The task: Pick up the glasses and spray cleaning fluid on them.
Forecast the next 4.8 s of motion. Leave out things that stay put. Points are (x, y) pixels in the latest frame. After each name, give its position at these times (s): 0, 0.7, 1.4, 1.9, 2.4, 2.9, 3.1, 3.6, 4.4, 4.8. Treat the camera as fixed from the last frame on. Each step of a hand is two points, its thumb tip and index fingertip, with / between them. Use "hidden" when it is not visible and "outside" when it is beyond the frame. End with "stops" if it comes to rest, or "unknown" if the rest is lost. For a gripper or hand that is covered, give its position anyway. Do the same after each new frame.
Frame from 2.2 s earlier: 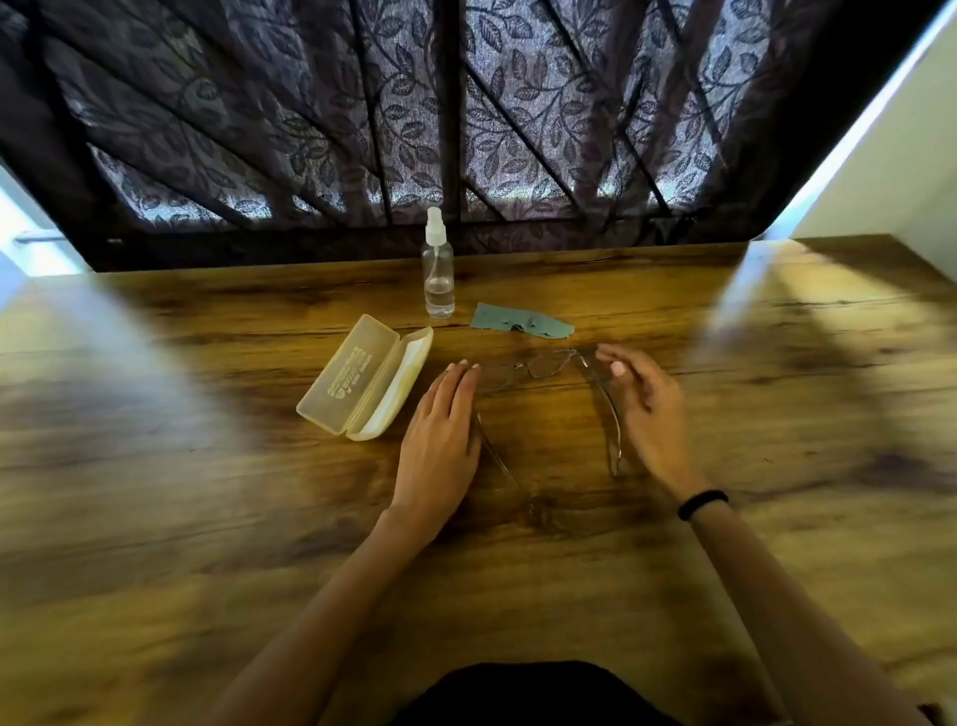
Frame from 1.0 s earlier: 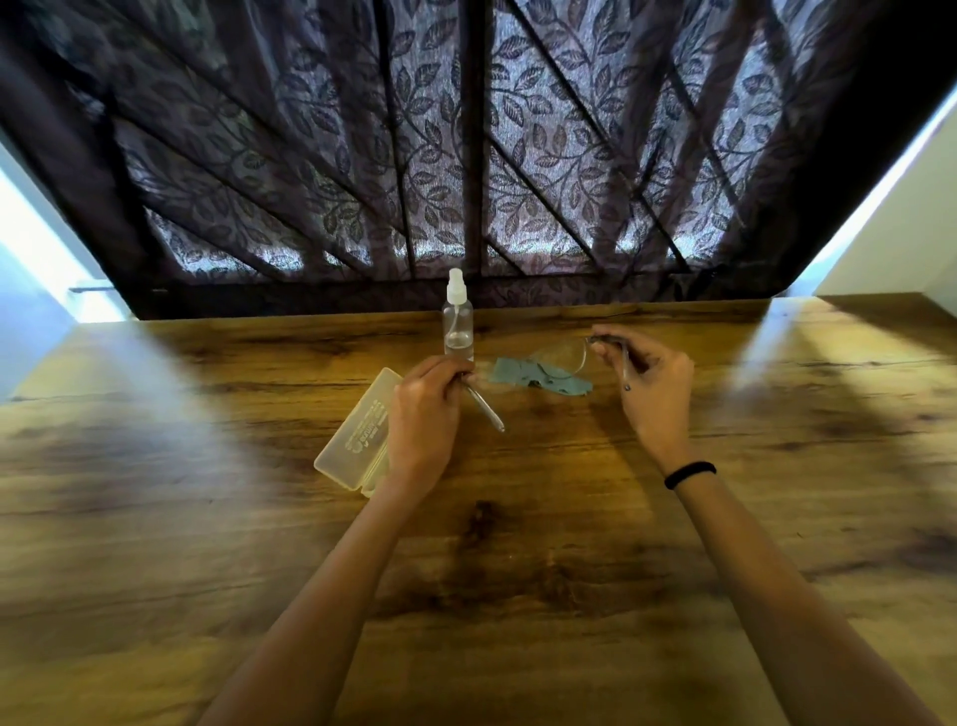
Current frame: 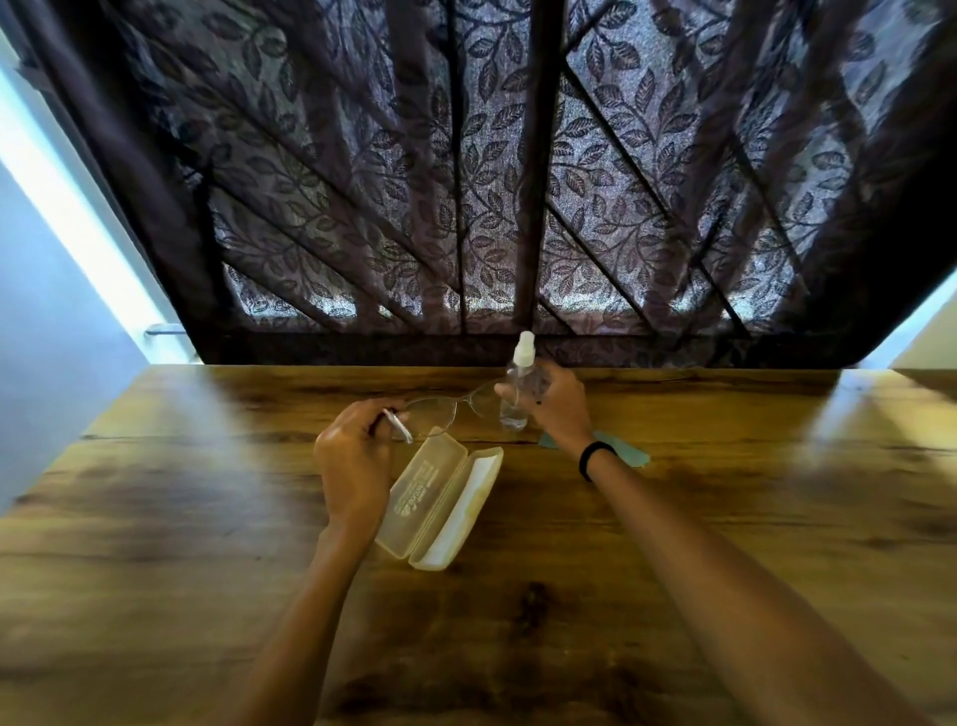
thin-framed eyeglasses: (461, 403) (551, 370) (563, 368) (556, 369) (556, 372) (561, 371) (564, 372) (564, 378) (589, 395) (594, 406)
clear spray bottle with white nozzle: (519, 385) (666, 467) (580, 431) (635, 428) (677, 454) (693, 485) stops
left hand: (395, 421)/(399, 418) (479, 378)/(491, 371) (491, 374)/(498, 367) (479, 379)/(491, 366) (483, 378)/(491, 369) (490, 381)/(492, 370) (488, 379)/(494, 373) (508, 397)/(508, 384) (595, 381)/(600, 333) (574, 381)/(583, 367)
right hand: (501, 382)/(515, 372) (620, 438)/(665, 361) (550, 412)/(558, 339) (608, 414)/(626, 346) (638, 429)/(691, 376) (700, 403)/(705, 371) (686, 360)/(675, 344) (631, 350)/(627, 336) (585, 382)/(590, 372) (588, 381)/(586, 370)

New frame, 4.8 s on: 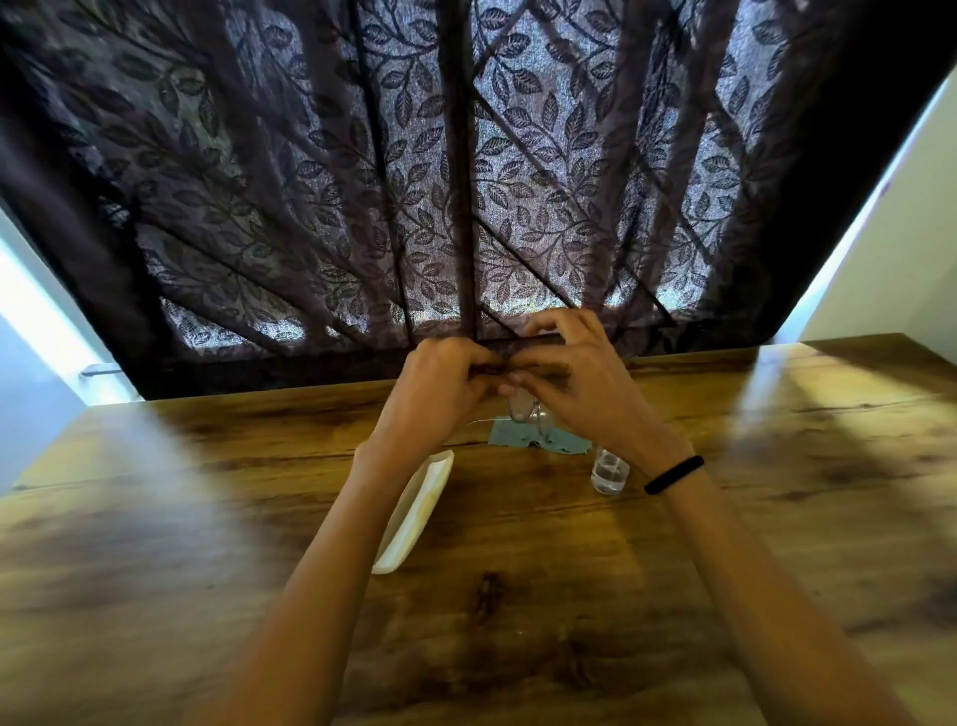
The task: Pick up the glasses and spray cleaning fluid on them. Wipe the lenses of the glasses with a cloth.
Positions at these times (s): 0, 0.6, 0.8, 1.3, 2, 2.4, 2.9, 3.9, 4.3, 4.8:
thin-framed eyeglasses: (522, 397) (518, 334) (513, 349) (515, 352) (517, 353) (509, 357) (508, 357) (488, 354) (492, 354) (500, 351)
clear spray bottle with white nozzle: (612, 466) (617, 444) (610, 438) (553, 416) (616, 390) (645, 407) (648, 431) stops
small teal cleaning cloth: (538, 437) (538, 437) (538, 437) (538, 437) (538, 437) (538, 437) (538, 437) (513, 429) (550, 425) (518, 384)
left hand: (501, 375)/(508, 362) (461, 351)/(457, 319) (457, 367)/(456, 344) (460, 373)/(456, 351) (458, 375)/(457, 352) (454, 379)/(451, 355) (452, 379)/(449, 356) (437, 379)/(432, 358) (439, 379)/(434, 355) (445, 377)/(443, 354)
right hand: (512, 374)/(511, 364) (591, 436)/(624, 383) (583, 433)/(624, 370) (522, 405)/(526, 332) (590, 366)/(612, 306) (618, 386)/(647, 370) (615, 388)/(656, 356) (537, 420)/(542, 423) (556, 396)/(554, 406) (540, 351)/(531, 359)

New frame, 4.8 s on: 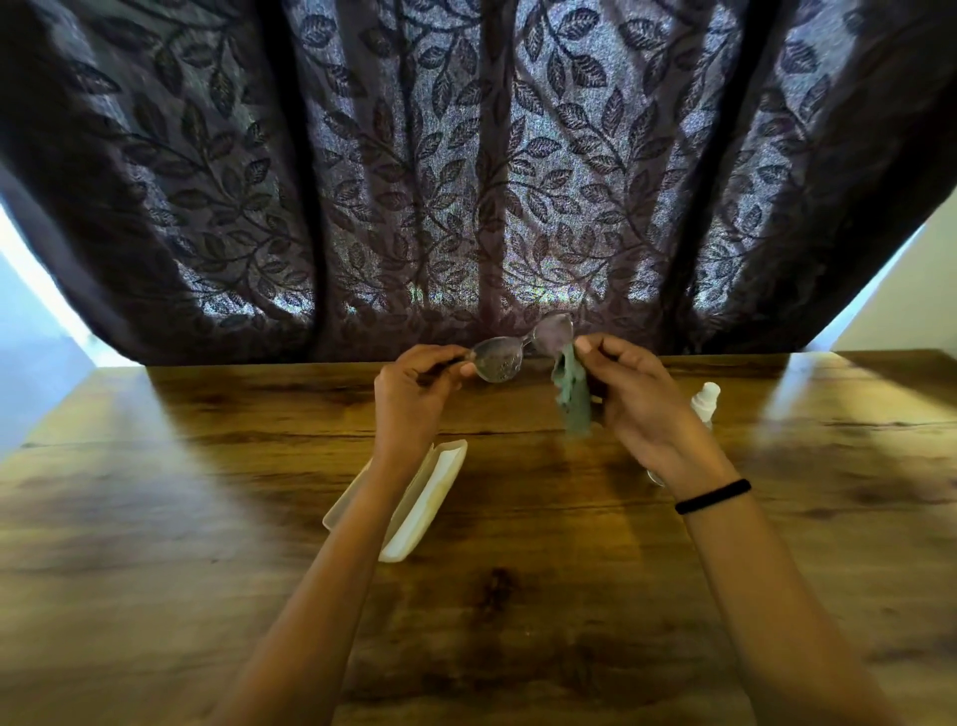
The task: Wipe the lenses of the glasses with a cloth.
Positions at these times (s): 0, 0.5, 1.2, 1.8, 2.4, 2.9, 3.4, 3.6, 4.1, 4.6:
thin-framed eyeglasses: (526, 343) (525, 336) (528, 329) (530, 329) (532, 325) stops
small teal cleaning cloth: (571, 389) (535, 364) (523, 353) (523, 355) (525, 355) (514, 367) (519, 365) (508, 377) (527, 354) (517, 367)
right hand: (573, 346)/(562, 355) (517, 344)/(527, 320) (536, 346)/(531, 320) (537, 345)/(531, 323) (543, 347)/(533, 323) (526, 379)/(515, 356) (534, 374)/(525, 349) (513, 369)/(501, 345) (538, 342)/(530, 316) (529, 365)/(521, 341)

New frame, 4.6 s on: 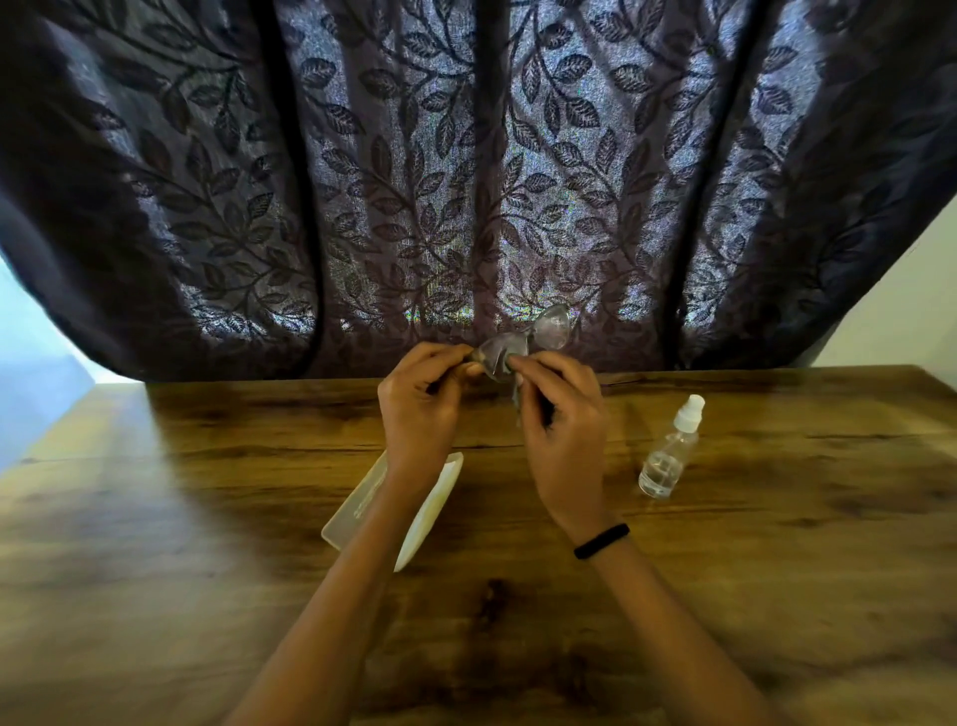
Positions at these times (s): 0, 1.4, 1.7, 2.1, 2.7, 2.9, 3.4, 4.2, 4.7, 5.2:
thin-framed eyeglasses: (531, 337) (527, 347) (533, 346) (533, 350) (531, 362) (531, 361) (528, 359) (518, 355) (513, 355) (510, 350)
small teal cleaning cloth: (513, 367) (555, 339) (555, 337) (557, 340) (545, 357) (551, 360) (579, 364) (545, 361) (571, 414) (580, 475)
left hand: (464, 364)/(470, 341) (459, 367)/(465, 340) (459, 368)/(467, 344) (461, 371)/(468, 340) (464, 371)/(465, 339) (461, 370)/(465, 338) (454, 368)/(462, 343) (448, 362)/(449, 334) (439, 372)/(442, 344) (439, 370)/(442, 345)
right hand: (523, 376)/(515, 353) (570, 335)/(554, 320) (568, 335)/(552, 317) (572, 337)/(558, 319) (551, 366)/(540, 339) (560, 376)/(545, 349) (588, 364)/(575, 343) (553, 372)/(543, 351) (577, 413)/(564, 402) (574, 382)/(577, 364)

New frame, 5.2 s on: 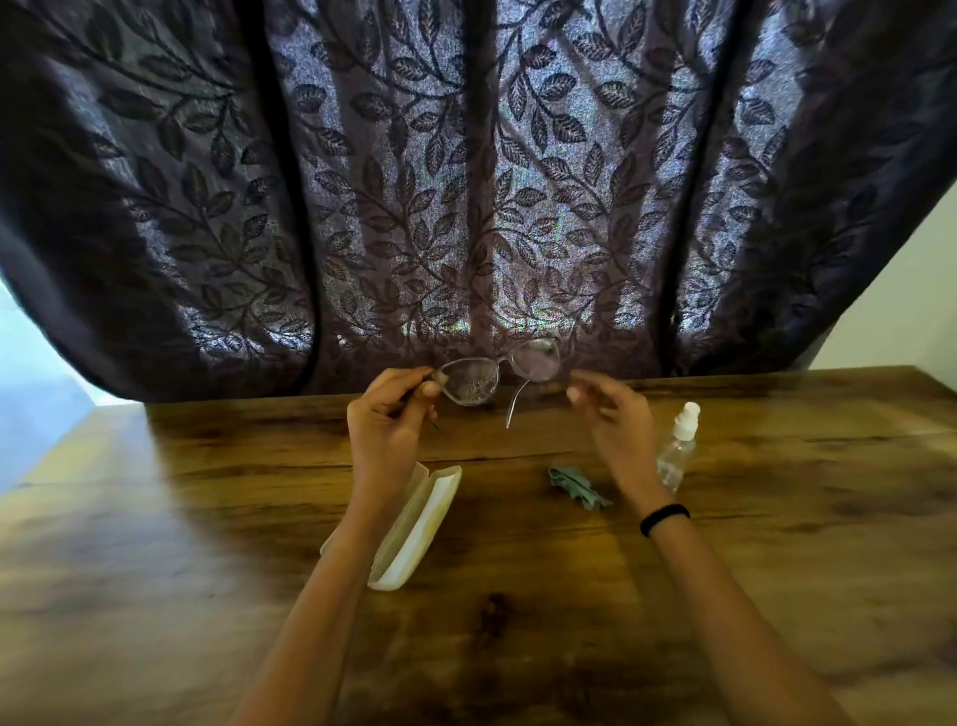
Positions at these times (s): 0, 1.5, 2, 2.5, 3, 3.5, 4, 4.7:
thin-framed eyeglasses: (504, 364) (492, 416) (480, 396) (493, 385) (493, 376) stops
small teal cleaning cloth: (577, 485) (577, 485) (577, 485) (556, 449) (498, 388) (492, 388) (497, 404) (484, 392)
left hand: (434, 385)/(437, 360) (470, 390)/(471, 383) (433, 393)/(430, 386) (441, 397)/(438, 383) (439, 394)/(444, 374) (442, 389)/(447, 364) stops
right hand: (570, 392)/(573, 374) (519, 367)/(508, 364) (600, 406)/(595, 383) (541, 440)/(534, 428) (492, 386)/(489, 369) (487, 383)/(484, 370) (472, 394)/(456, 372) (505, 393)/(484, 376)

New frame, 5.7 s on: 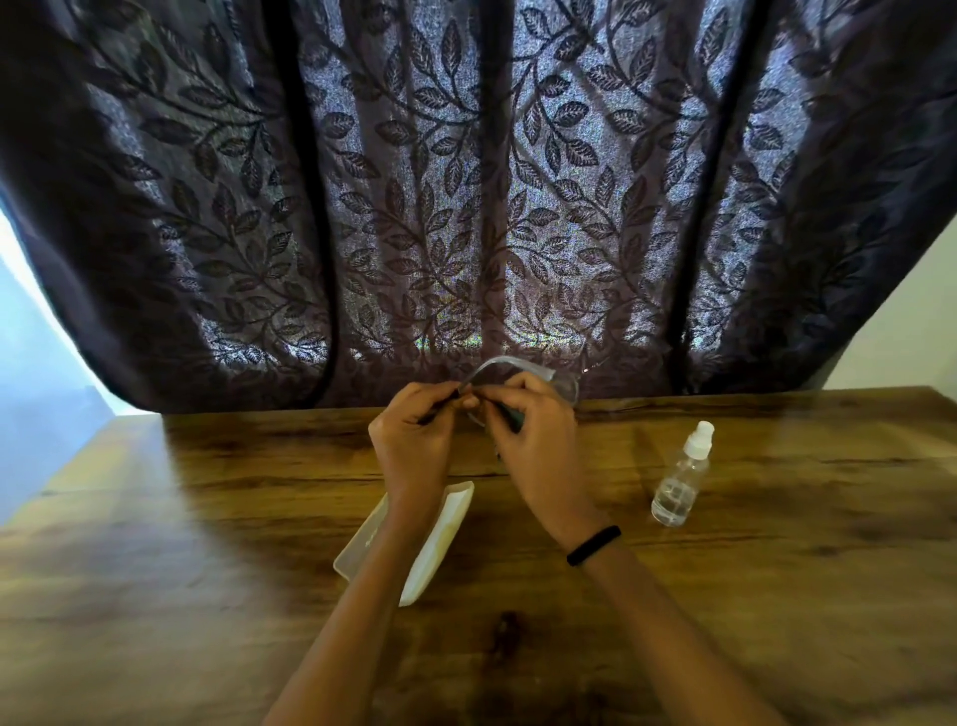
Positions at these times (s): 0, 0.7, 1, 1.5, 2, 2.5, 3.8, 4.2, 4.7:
small teal cleaning cloth: (508, 418) (505, 430) (516, 453) (571, 403) (577, 394) (540, 405) (555, 400) (553, 419) (565, 420)
left hand: (456, 399)/(462, 376) (444, 393)/(447, 374) (447, 393)/(450, 374) (459, 393)/(455, 368) (461, 391)/(455, 369) (450, 387)/(442, 366) (462, 391)/(457, 368) (446, 386)/(447, 361) (449, 385)/(443, 363)
right hand: (480, 399)/(471, 383) (489, 411)/(483, 404) (497, 415)/(492, 405) (561, 381)/(559, 372) (567, 378)/(565, 371) (534, 399)/(521, 384) (560, 396)/(551, 384) (551, 406)/(543, 391) (565, 393)/(561, 380)

